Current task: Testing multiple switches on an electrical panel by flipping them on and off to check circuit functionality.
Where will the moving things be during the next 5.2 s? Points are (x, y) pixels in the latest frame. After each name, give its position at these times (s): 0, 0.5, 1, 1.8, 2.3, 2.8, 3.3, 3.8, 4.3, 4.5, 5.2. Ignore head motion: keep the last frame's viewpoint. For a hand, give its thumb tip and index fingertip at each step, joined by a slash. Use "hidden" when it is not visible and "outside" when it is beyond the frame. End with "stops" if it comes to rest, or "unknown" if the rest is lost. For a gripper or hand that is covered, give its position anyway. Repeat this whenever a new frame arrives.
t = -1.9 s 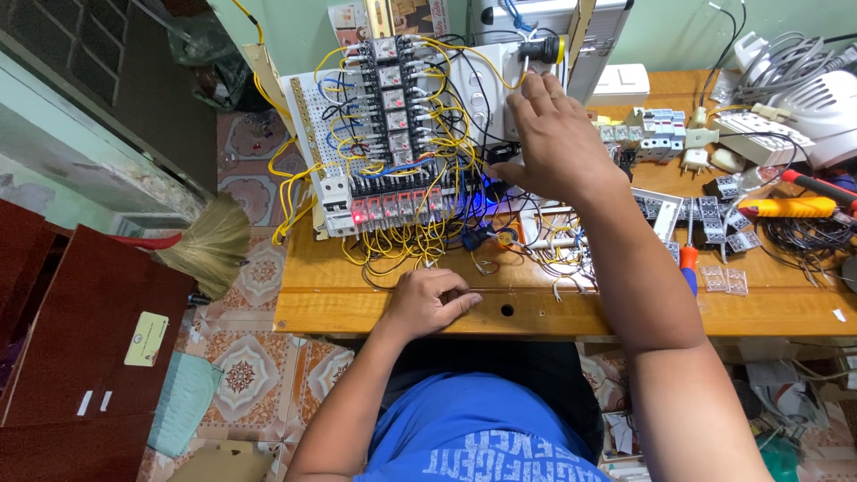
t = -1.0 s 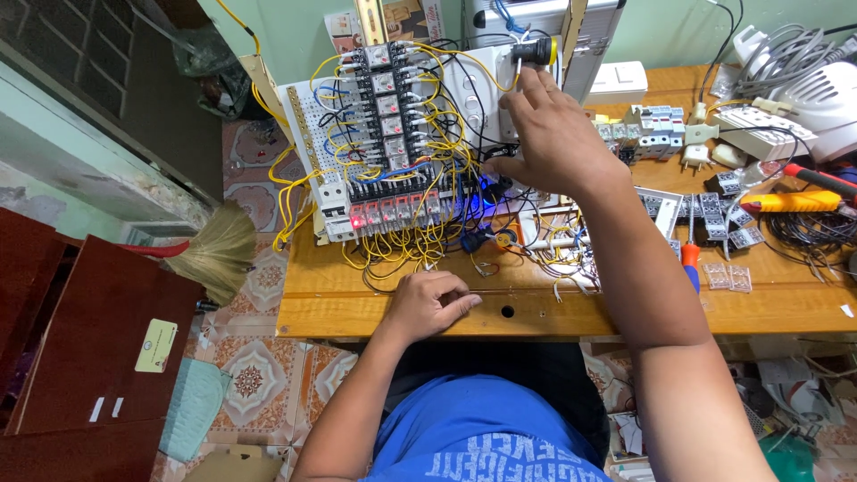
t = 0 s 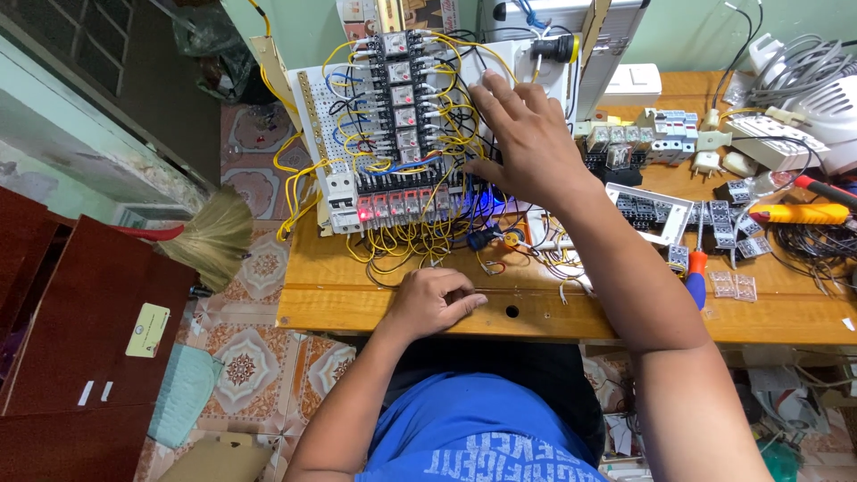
right hand: (464, 165)/(473, 84) (458, 172)/(468, 87) (467, 193)/(470, 115) (466, 211)/(463, 134) (463, 201)/(458, 119) (463, 199)/(459, 117) (464, 203)/(458, 124) stops

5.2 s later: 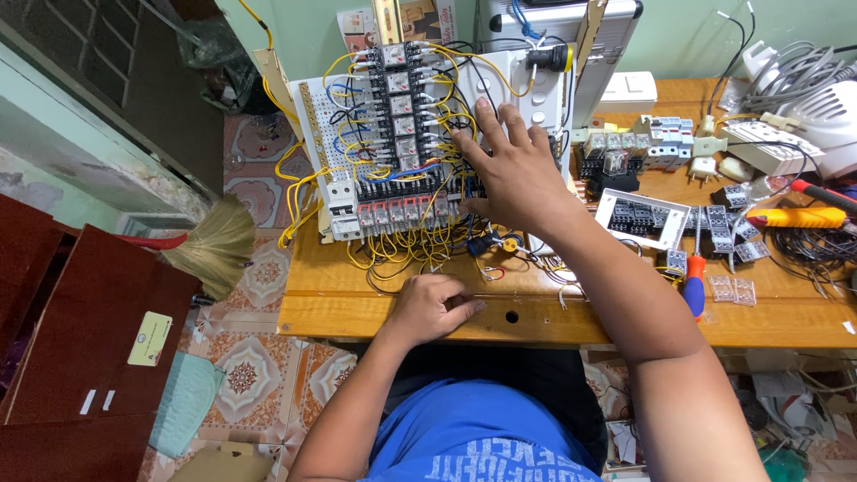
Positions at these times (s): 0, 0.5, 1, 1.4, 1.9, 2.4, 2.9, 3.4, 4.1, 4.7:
right hand: (463, 209)/(455, 134) (465, 210)/(454, 135) (463, 211)/(455, 135) (463, 211)/(454, 136) (463, 210)/(453, 134) (464, 212)/(453, 136) (465, 213)/(454, 139) (503, 174)/(512, 105) (496, 170)/(515, 121) (503, 183)/(521, 111)

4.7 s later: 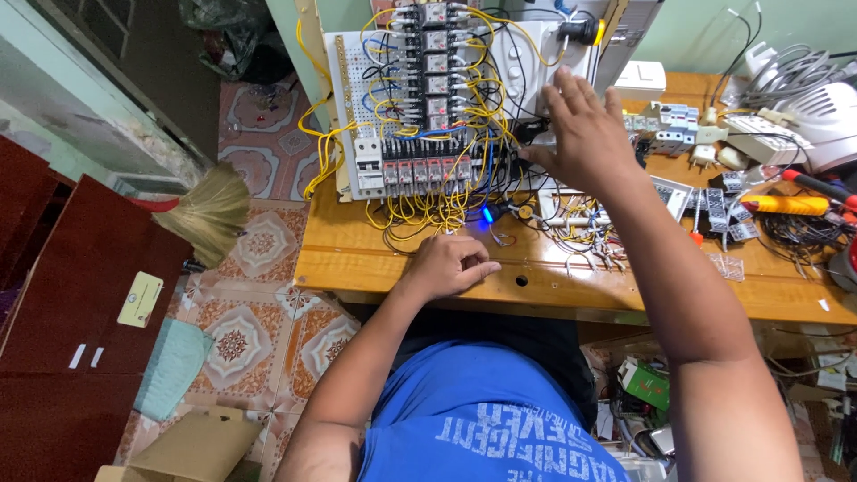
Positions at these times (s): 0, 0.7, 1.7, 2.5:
left hand: (498, 266)/(483, 268) (497, 267)/(484, 267) (436, 212)/(434, 218) (370, 162)/(370, 160)
right hand: (522, 150)/(544, 82) (526, 162)/(543, 89) (528, 161)/(542, 92) (520, 163)/(537, 101)

